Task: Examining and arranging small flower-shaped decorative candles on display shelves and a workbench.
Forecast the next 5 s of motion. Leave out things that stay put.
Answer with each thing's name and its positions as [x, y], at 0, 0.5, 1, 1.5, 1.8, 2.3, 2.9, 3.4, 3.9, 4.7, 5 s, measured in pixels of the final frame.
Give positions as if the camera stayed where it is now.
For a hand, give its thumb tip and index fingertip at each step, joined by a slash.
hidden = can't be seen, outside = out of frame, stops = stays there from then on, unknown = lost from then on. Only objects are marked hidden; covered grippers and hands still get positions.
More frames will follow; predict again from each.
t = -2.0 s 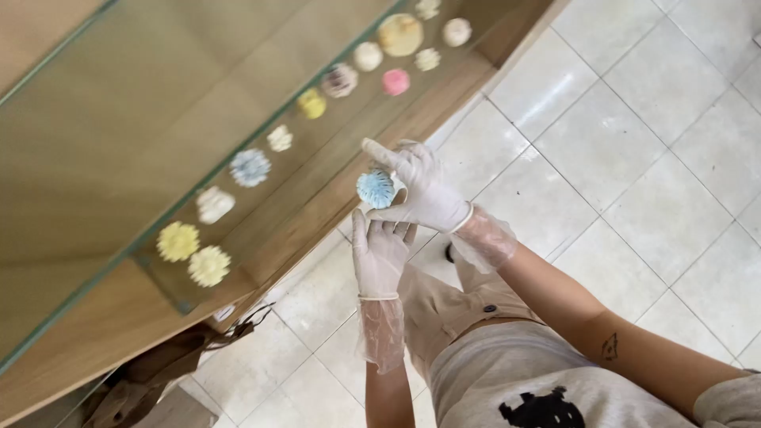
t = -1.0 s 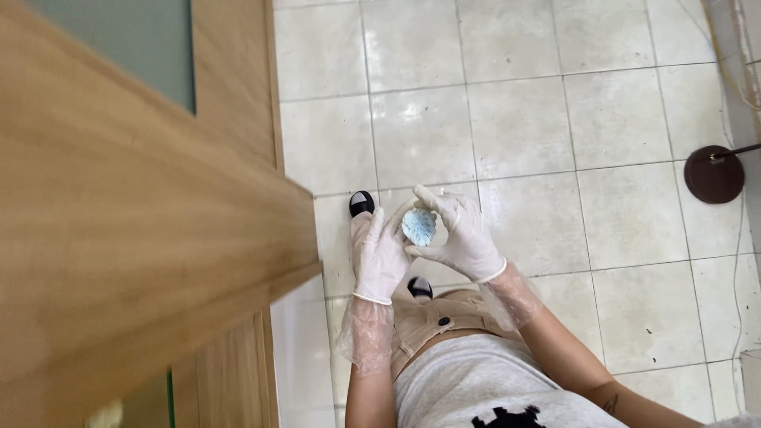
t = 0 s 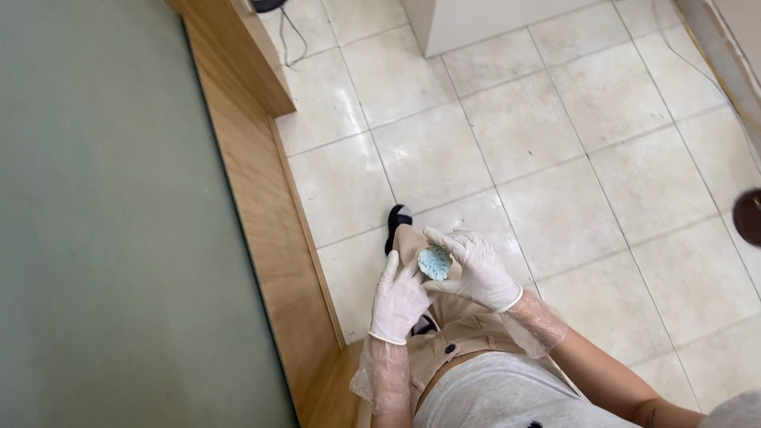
light blue flower-shaped candle: [434, 263] [313, 19] outside outside outside outside outside outside outside outside outside
left hand: [391, 256]/[430, 248] [284, 62]/[323, 57] outside outside outside outside outside outside outside outside outside
right hand: [428, 287]/[425, 230] [315, 53]/outside outside outside outside outside outside outside outside outside outside

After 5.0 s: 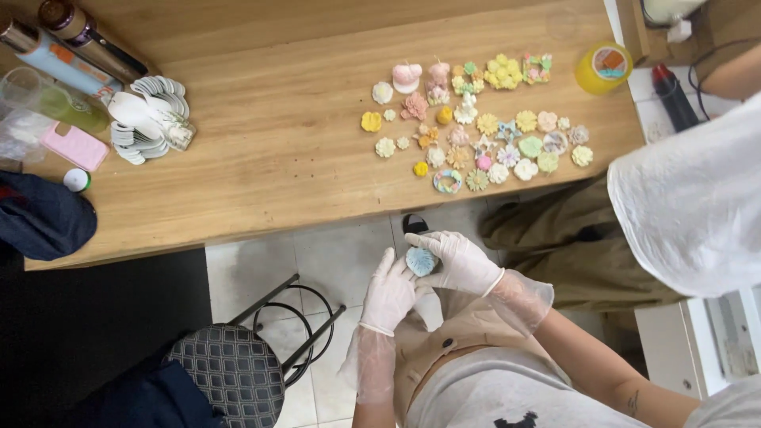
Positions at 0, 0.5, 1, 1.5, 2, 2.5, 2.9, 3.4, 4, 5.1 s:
light blue flower-shaped candle: [420, 260] [384, 117] [354, 103] [358, 105] [358, 105] [358, 105] hidden hidden hidden hidden
left hand: [426, 283]/[426, 260] [357, 165]/[384, 148] [335, 197]/[355, 174] [331, 217]/[349, 191] [289, 294]/[303, 259] outside outside outside outside outside
right hand: [421, 283]/[409, 235] [389, 138]/[369, 98] [361, 119]/[343, 89] [357, 100]/[347, 69] [376, 72]/[379, 50] [219, 232]/[211, 230] [71, 414]/[62, 419] outside outside outside

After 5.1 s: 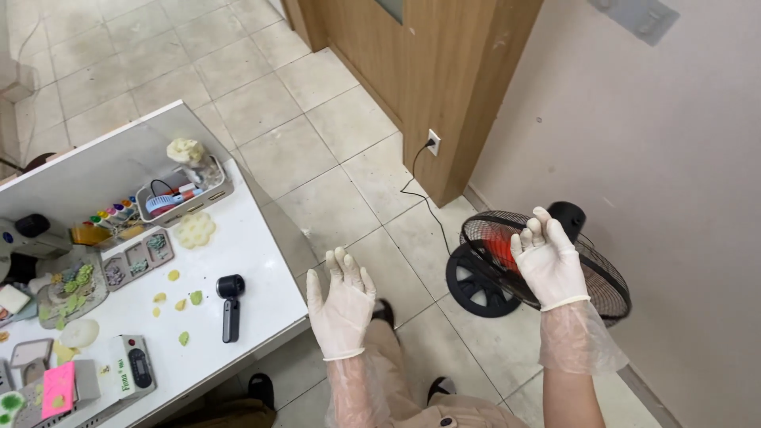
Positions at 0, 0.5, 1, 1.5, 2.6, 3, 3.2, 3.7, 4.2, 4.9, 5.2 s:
left hand: [309, 273]/[326, 256] [258, 158]/[266, 142] [206, 100]/[212, 85] [152, 5]/outside outside outside outside outside outside outside outside
right hand: [553, 220]/[541, 212] [455, 86]/[449, 83] [350, 25]/[345, 24] outside outside outside outside outside outside outside outside

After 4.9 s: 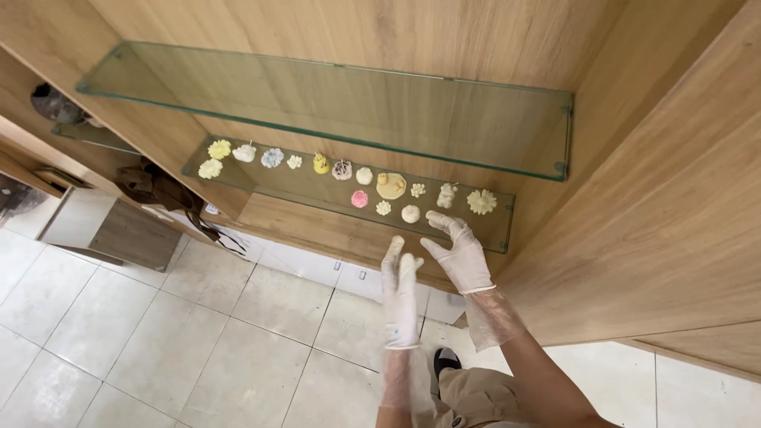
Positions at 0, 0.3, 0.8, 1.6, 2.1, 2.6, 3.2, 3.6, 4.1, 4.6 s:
small round cream-white candle: [410, 214] [410, 214] [410, 214] [415, 213] [418, 214] [420, 214] [421, 224] [440, 254] [585, 407] outside
left hand: [405, 259]/[398, 239] [421, 237]/[404, 216] [419, 230]/[395, 204] [417, 230]/[396, 206] [420, 233]/[400, 208] [422, 236]/[405, 210] [414, 240]/[406, 215] [429, 266]/[429, 242] [562, 394]/[572, 373] outside
right hand: [424, 243]/[431, 217] [414, 230]/[420, 205] [408, 222]/[417, 192] [406, 223]/[416, 194] [407, 222]/[417, 195] [410, 222]/[420, 198] [407, 232]/[417, 209] [428, 264]/[441, 242] [578, 422]/[606, 405] outside

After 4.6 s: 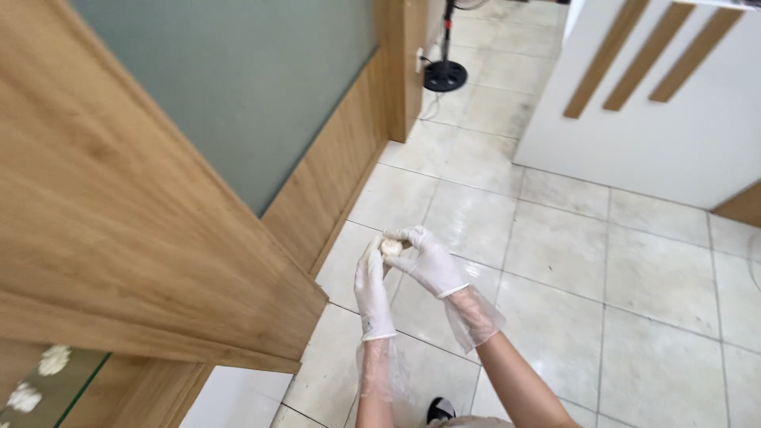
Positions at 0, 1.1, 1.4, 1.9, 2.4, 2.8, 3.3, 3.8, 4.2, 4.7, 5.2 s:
small round cream-white candle: [391, 247] [456, 82] [471, 49] [491, 23] outside outside outside outside outside outside outside
left hand: [371, 254]/[377, 239] [437, 90]/[451, 92] [450, 64]/[463, 67] [472, 32]/[486, 39] outside outside outside outside outside outside outside
right hand: [385, 259]/[386, 236] [451, 89]/[457, 76] [469, 56]/[471, 42] [487, 28]/[489, 19] outside outside outside outside outside outside outside

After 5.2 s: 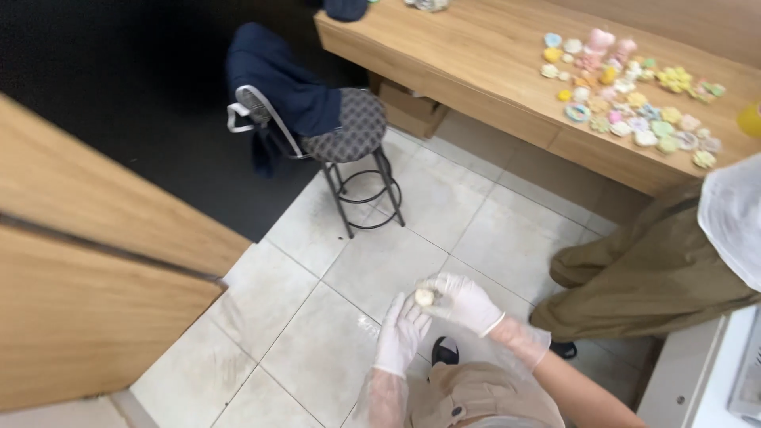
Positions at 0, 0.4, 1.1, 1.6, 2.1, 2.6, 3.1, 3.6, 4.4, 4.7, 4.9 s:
small round cream-white candle: [424, 296] [474, 238] [485, 99] [535, 72] [674, 68] [655, 86] stops
left hand: [399, 298]/[423, 291] [448, 231]/[469, 242] [477, 74]/[489, 97] [518, 65]/[534, 69] [608, 30]/[624, 44] [586, 24]/[600, 40] [582, 20]/[596, 35] [579, 11]/[596, 22] [479, 8]/[491, 6] [449, 54]/[453, 50] [437, 98]/[439, 90]
right hand: [424, 310]/[420, 289] [472, 234]/[474, 219] [486, 81]/[494, 71] [543, 55]/[549, 48] [673, 46]/[694, 43] [657, 67]/[673, 64] [682, 53]/[697, 54] [612, 53]/[614, 53] outside [554, 21]/[547, 22] [524, 34]/[516, 37]

